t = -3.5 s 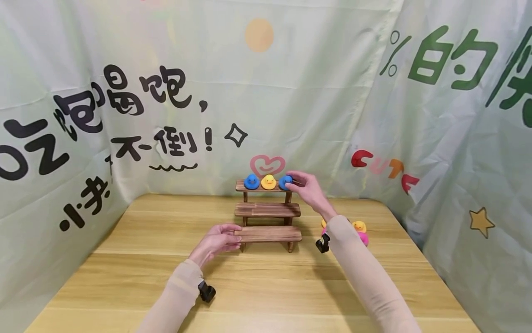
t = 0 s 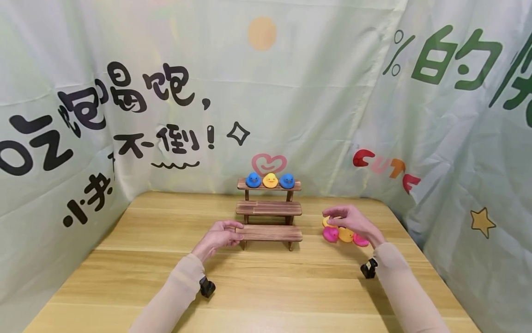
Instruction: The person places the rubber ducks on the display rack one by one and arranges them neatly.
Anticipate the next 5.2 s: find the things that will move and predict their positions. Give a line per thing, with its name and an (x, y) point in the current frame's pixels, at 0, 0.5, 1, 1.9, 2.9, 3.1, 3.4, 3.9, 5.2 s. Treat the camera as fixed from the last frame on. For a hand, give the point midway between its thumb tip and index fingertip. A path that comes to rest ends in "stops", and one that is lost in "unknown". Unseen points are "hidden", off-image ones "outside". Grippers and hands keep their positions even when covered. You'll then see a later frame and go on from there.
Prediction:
pink rubber duck: (331, 235) (330, 234) (328, 234) (323, 231) (316, 224) (316, 222) (312, 217) (308, 211) (282, 207)
right hand: (331, 219) (335, 230) (332, 235) (328, 231) (319, 224) (318, 224) (315, 217) (312, 211) (286, 204)

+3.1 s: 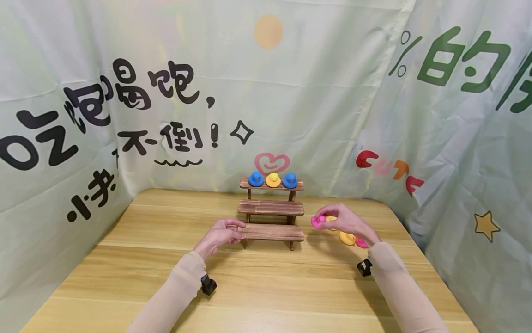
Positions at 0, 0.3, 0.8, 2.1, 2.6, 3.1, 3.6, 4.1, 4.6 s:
pink rubber duck: (318, 222) (314, 217) (311, 212) (284, 206) (272, 205) (266, 203) (259, 203) stops
right hand: (320, 224) (317, 217) (315, 211) (289, 204) (276, 203) (269, 202) (262, 202) stops

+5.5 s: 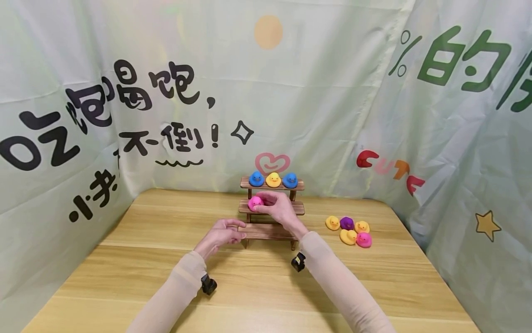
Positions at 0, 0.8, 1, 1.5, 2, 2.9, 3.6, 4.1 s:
right hand: (258, 202) (276, 204) (282, 205) (298, 206) (314, 212) (346, 224) (358, 232) (357, 237)

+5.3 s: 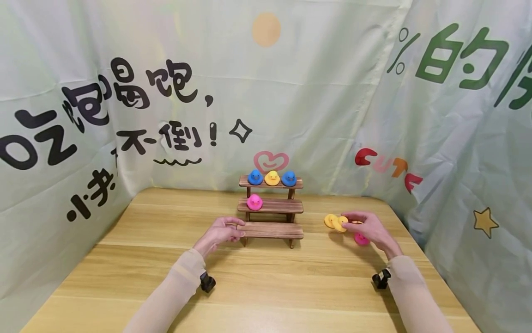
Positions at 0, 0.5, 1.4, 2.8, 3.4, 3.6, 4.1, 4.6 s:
yellow rubber duck: (341, 223) (334, 217) (310, 210) (280, 201) (273, 202) stops
right hand: (347, 222) (338, 214) (314, 206) (284, 198) (277, 199) (276, 199) (274, 199) (278, 197)

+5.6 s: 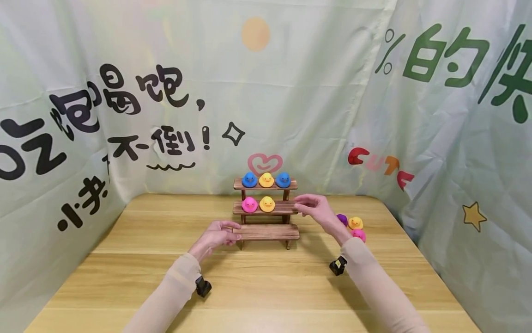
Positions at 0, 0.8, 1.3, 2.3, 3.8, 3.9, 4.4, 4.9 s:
pink rubber duck: (358, 235) (358, 235) (358, 235) (358, 235) (352, 236) (351, 236) (339, 231) (330, 224)
right hand: (300, 203) (321, 213) (338, 221) (360, 231) (356, 233) (354, 232) (343, 228) (333, 222)

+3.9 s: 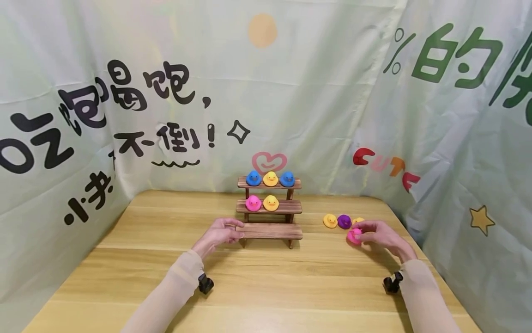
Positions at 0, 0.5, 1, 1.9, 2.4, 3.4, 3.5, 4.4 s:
pink rubber duck: (355, 237) (343, 232) (335, 225) (312, 207) (304, 205) (288, 203) stops
right hand: (358, 233) (347, 229) (337, 222) (316, 205) (308, 203) (294, 200) stops

